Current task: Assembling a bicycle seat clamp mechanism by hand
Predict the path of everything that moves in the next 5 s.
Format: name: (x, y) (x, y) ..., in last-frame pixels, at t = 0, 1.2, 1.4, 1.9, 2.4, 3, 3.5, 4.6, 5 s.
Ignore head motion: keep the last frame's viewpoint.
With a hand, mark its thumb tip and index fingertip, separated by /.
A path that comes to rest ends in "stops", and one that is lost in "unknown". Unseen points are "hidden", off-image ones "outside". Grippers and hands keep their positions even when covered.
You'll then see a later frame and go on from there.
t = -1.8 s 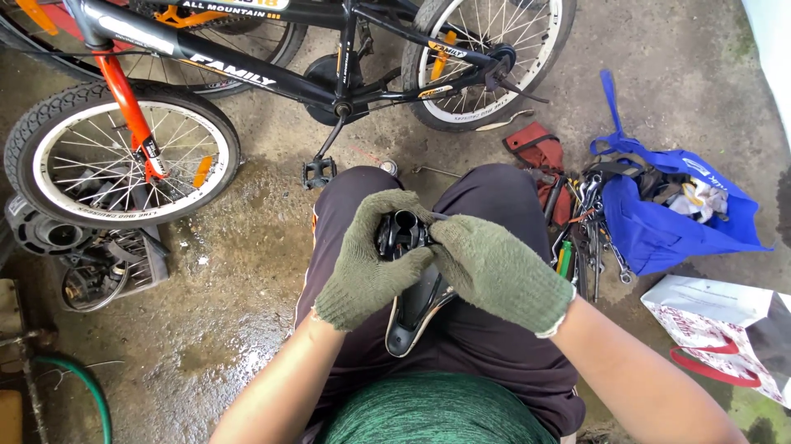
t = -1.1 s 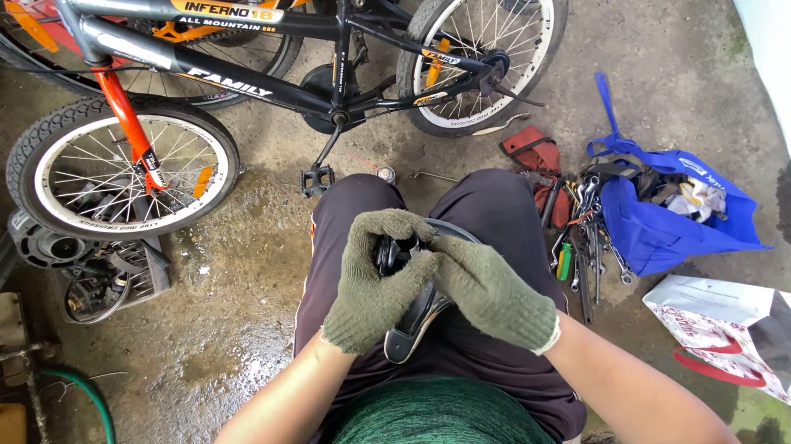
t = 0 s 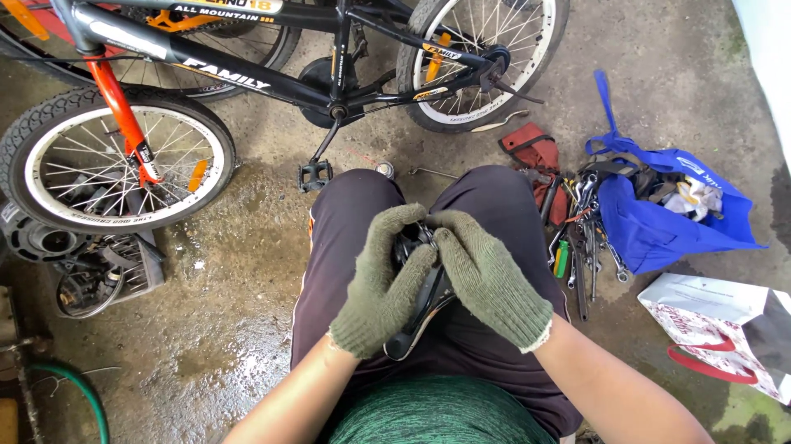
black bicycle saddle: (423, 298) (411, 299) (408, 299) (401, 298) (420, 301) stops
black metal seat clamp: (414, 241) (423, 272) (427, 274) (424, 274) (423, 256) (425, 256) (421, 267) (429, 272) (442, 281)
left hand: (439, 245)/(423, 205) (400, 280)/(407, 245) (406, 284)/(411, 250) (400, 283)/(408, 250) (423, 297)/(419, 235) (424, 287)/(413, 213) (447, 308)/(443, 225) (439, 304)/(446, 247) (437, 304)/(457, 256)
right hand: (438, 239)/(425, 222) (413, 292)/(423, 245) (417, 295)/(422, 245) (416, 296)/(421, 246) (436, 273)/(442, 235) (465, 269)/(461, 243) (457, 273)/(453, 248) (455, 291)/(454, 253) (462, 299)/(451, 270)

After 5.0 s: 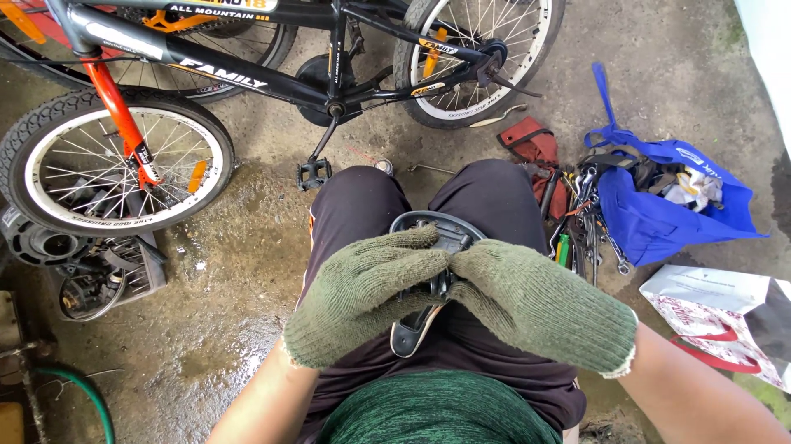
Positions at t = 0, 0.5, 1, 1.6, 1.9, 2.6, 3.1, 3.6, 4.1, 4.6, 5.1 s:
black metal seat clamp: (438, 279) (423, 251) (427, 253) (409, 240) (414, 242) (420, 228) (411, 230) (413, 228) (409, 233) (408, 242) (404, 246)
left hand: (433, 302)/(452, 253) (435, 277)/(440, 222) (428, 281)/(445, 214) (433, 270)/(414, 207) (429, 262)/(418, 202) (446, 258)/(421, 186) (415, 250)/(408, 176) (427, 260)/(395, 182) (429, 222)/(410, 206) (439, 254)/(412, 219) (430, 262)/(406, 226)
right hand: (459, 296)/(447, 268) (445, 265)/(440, 241) (446, 272)/(442, 250) (449, 261)/(445, 252) (444, 265)/(442, 232) (444, 255)/(439, 238) (420, 244)/(427, 204) (437, 237)/(441, 218) (436, 259)/(441, 222) (429, 262)/(438, 233) (430, 274)/(444, 263)

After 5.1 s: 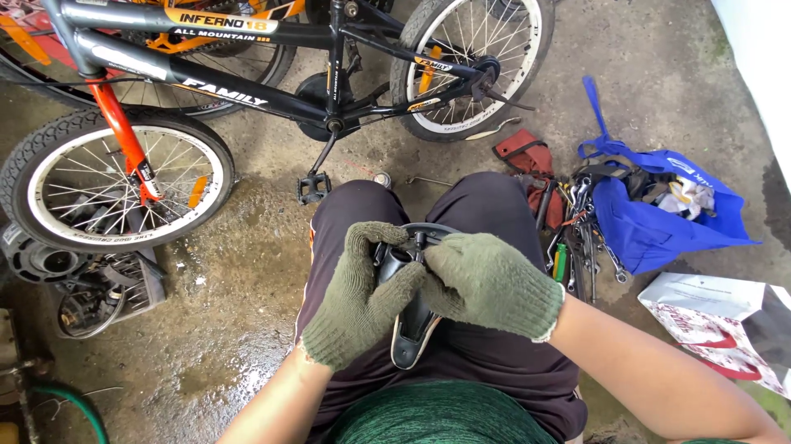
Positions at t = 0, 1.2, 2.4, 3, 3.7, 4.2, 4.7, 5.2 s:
black metal seat clamp: (395, 258) (395, 246) (404, 248) (400, 244) (401, 243) (401, 240) (421, 244) (430, 256)
left hand: (421, 273)/(398, 238) (417, 238)/(397, 219) (424, 250)/(405, 225) (424, 243)/(403, 222) (426, 245)/(405, 223) (420, 243)/(405, 219) (428, 249)/(415, 201) (426, 265)/(424, 214)
right hand: (422, 284)/(435, 273) (420, 266)/(418, 233) (421, 271)/(437, 236) (423, 263)/(434, 222) (429, 264)/(433, 241) (461, 253)/(459, 251) (422, 286)/(422, 227) (422, 287)/(435, 241)

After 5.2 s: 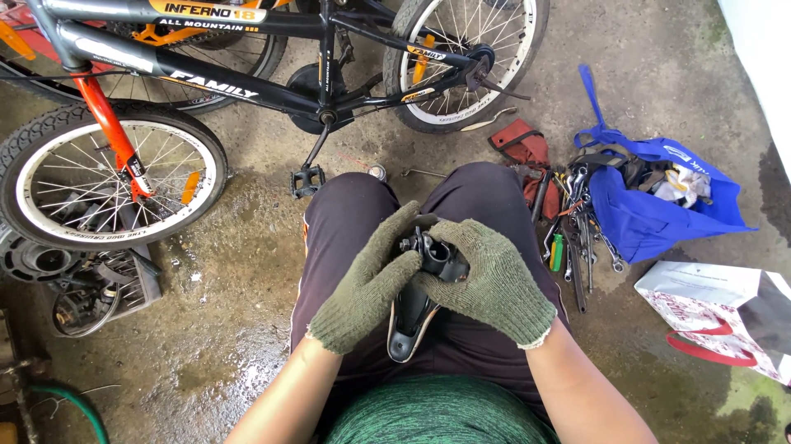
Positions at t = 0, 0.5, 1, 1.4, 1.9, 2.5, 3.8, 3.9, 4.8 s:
black metal seat clamp: (429, 250) (433, 254) (429, 248) (416, 241) (412, 244) (400, 235) (430, 254) (430, 254) (451, 247)
left hand: (425, 259)/(422, 208) (424, 271)/(423, 228) (421, 269)/(422, 225) (429, 273)/(419, 221) (418, 271)/(411, 222) (410, 263)/(400, 212) (407, 283)/(412, 237) (407, 284)/(409, 238) (376, 254)/(374, 225)
right hand: (421, 282)/(434, 235) (421, 288)/(431, 232) (421, 285)/(429, 229) (434, 272)/(438, 213) (423, 273)/(420, 214) (417, 287)/(425, 222) (417, 283)/(426, 232) (415, 285)/(426, 236) (429, 276)/(440, 210)

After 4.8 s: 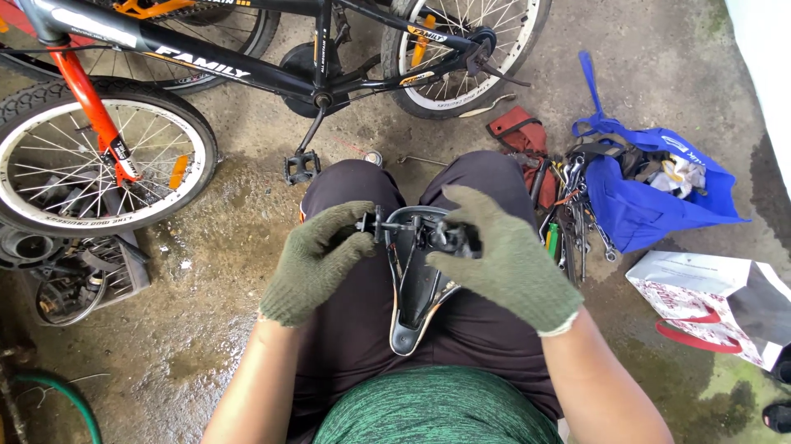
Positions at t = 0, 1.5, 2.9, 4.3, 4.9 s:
black bicycle saddle: (420, 276) (420, 276) (410, 284) (403, 288) (409, 293)
black metal seat clamp: (454, 238) (427, 252) (425, 263) (431, 275) hidden
clamp bolt with plate: (378, 226) (400, 244) (402, 255) (409, 265) hidden
left hand: (377, 244)/(376, 214) (412, 268)/(411, 237) (395, 270)/(401, 236) (389, 279)/(409, 235) (388, 294)/(411, 266)
right hand: (431, 267)/(443, 200) (407, 270)/(407, 230) (408, 283)/(408, 242) (419, 289)/(409, 241) (433, 278)/(404, 239)

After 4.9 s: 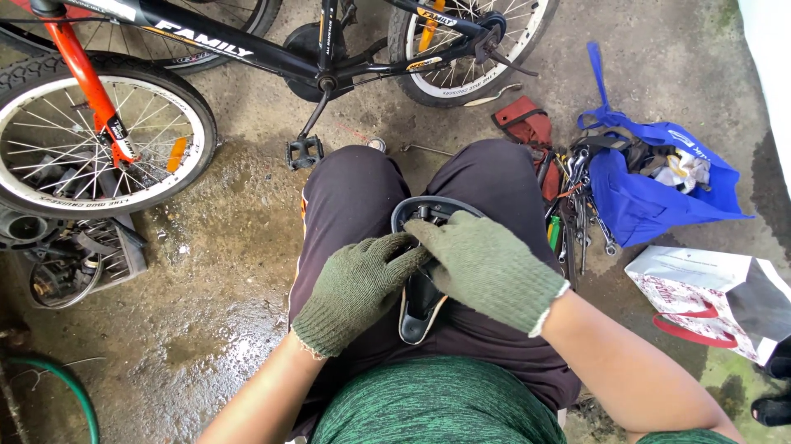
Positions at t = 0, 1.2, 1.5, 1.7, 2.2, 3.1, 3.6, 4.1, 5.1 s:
black bicycle saddle: (423, 281) (422, 268) (419, 269) (417, 269) (417, 267) (428, 264) (430, 263) (425, 264) (420, 268)
left hand: (396, 282)/(420, 254) (403, 282)/(420, 248) (403, 276)/(416, 236) (407, 273)/(414, 243) (401, 269)/(415, 242) (405, 273)/(419, 246) (407, 270)/(420, 230) (405, 269)/(410, 239) (402, 269)/(412, 247)
right hand: (442, 266)/(413, 226) (428, 272)/(437, 261) (429, 275)/(441, 266) (429, 272)/(439, 263) (422, 268)/(432, 255) (448, 282)/(451, 262) (442, 278)/(458, 262) (430, 273)/(442, 254) (426, 272)/(442, 267)

